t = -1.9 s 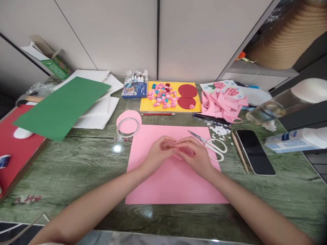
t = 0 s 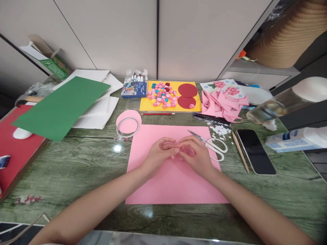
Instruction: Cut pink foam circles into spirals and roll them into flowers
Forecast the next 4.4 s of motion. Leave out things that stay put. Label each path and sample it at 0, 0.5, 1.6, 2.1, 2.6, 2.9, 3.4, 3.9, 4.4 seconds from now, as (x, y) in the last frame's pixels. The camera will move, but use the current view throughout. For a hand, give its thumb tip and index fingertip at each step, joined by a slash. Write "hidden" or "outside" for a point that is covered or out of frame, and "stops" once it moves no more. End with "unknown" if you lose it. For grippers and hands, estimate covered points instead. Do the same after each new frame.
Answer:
pink foam spiral strip: (177, 152) (175, 154) (174, 154) (177, 150) (176, 153) (175, 152) (172, 147) stops
right hand: (179, 149)/(178, 149) (178, 152)/(174, 148) (177, 152)/(174, 146) (178, 151)/(179, 150) (179, 151)/(177, 147) (179, 150)/(173, 145) stops

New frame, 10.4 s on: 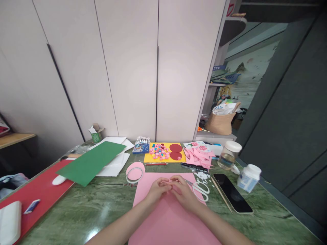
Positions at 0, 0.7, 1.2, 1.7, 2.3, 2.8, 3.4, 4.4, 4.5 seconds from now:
right hand: (173, 189)/(167, 186) (172, 187)/(170, 186) (173, 188)/(168, 188) (173, 189)/(172, 189) (172, 187)/(168, 187) (173, 186)/(169, 187) (174, 184)/(173, 180) (172, 182)/(174, 181) (174, 180)/(175, 178)

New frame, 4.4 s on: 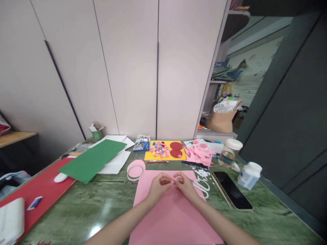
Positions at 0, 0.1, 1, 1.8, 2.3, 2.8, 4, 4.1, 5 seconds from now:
right hand: (173, 180)/(175, 178) (175, 178)/(175, 176) (173, 184)/(168, 182) (173, 183)/(170, 181) (173, 185)/(168, 183) (173, 185)/(168, 181) (173, 189)/(171, 185) stops

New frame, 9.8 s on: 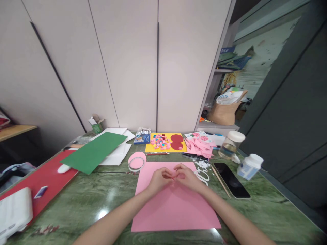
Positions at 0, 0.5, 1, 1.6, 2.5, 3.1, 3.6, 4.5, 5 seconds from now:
left hand: (176, 181)/(172, 176) (173, 175)/(169, 171) (173, 174)/(168, 170) (174, 177)/(171, 172) (171, 178)/(173, 176) (173, 175)/(169, 171) (173, 177)/(173, 173) (170, 178)/(175, 176) (173, 175)/(173, 173)

